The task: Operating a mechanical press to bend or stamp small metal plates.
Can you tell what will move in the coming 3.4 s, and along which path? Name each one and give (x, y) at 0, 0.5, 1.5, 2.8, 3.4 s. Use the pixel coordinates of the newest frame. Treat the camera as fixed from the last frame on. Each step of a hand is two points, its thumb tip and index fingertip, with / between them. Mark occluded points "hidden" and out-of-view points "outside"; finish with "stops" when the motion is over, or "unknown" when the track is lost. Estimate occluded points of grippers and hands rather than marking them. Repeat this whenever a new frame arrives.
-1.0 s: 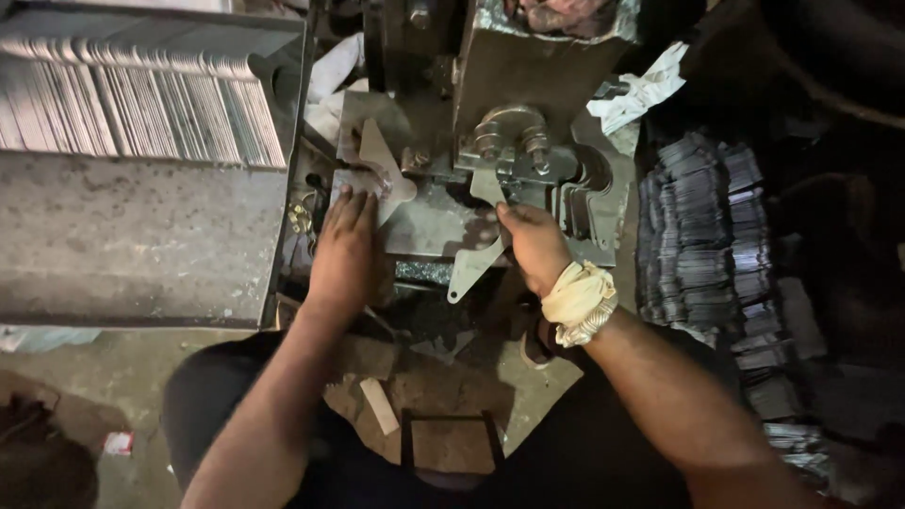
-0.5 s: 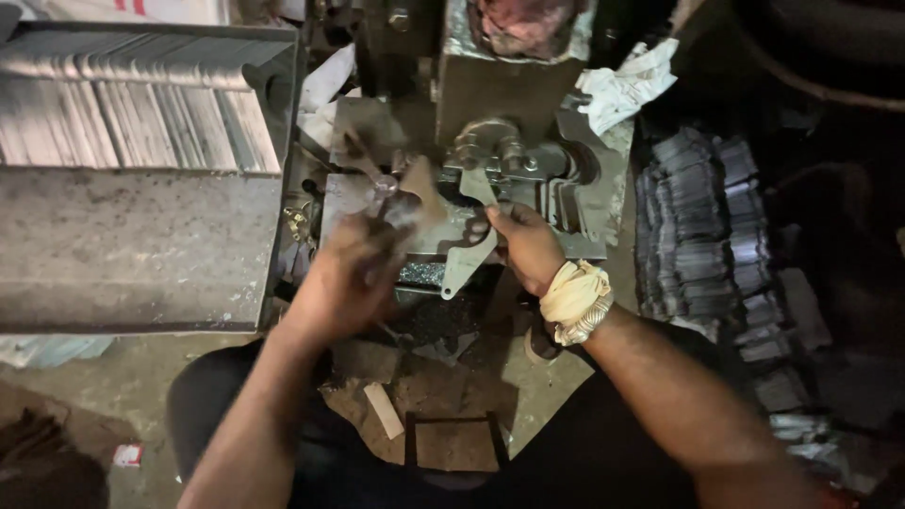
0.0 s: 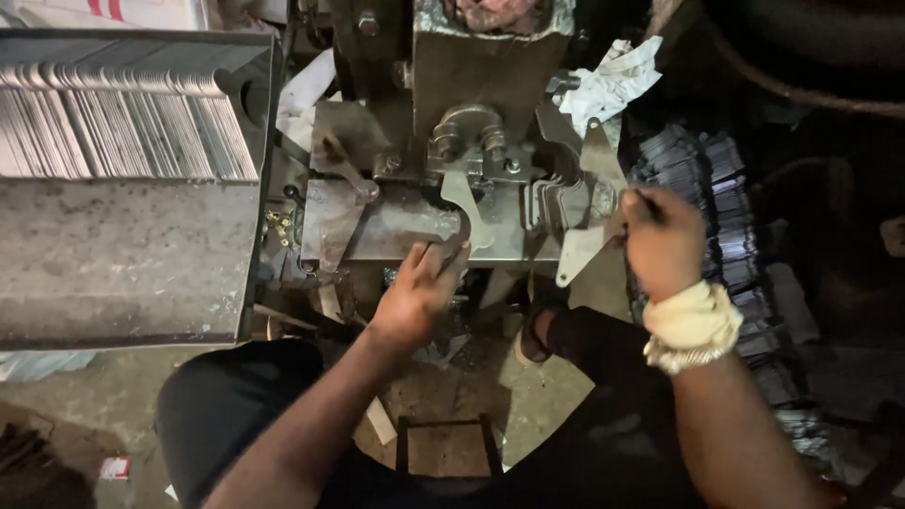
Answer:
curved flat metal plate: (605, 205) (572, 177) hidden hidden hidden
curved flat metal plate: (474, 229) (472, 227) (467, 239) (544, 293) (571, 190)
left hand: (443, 285)/(465, 246) (444, 284)/(465, 241) (347, 241)/(339, 205) (344, 233)/(341, 206) (351, 242)/(342, 213)
right hand: (625, 196)/(622, 190) (584, 159)/(592, 145) (473, 211)/(461, 223) (552, 284)/(543, 278) (589, 153)/(591, 150)

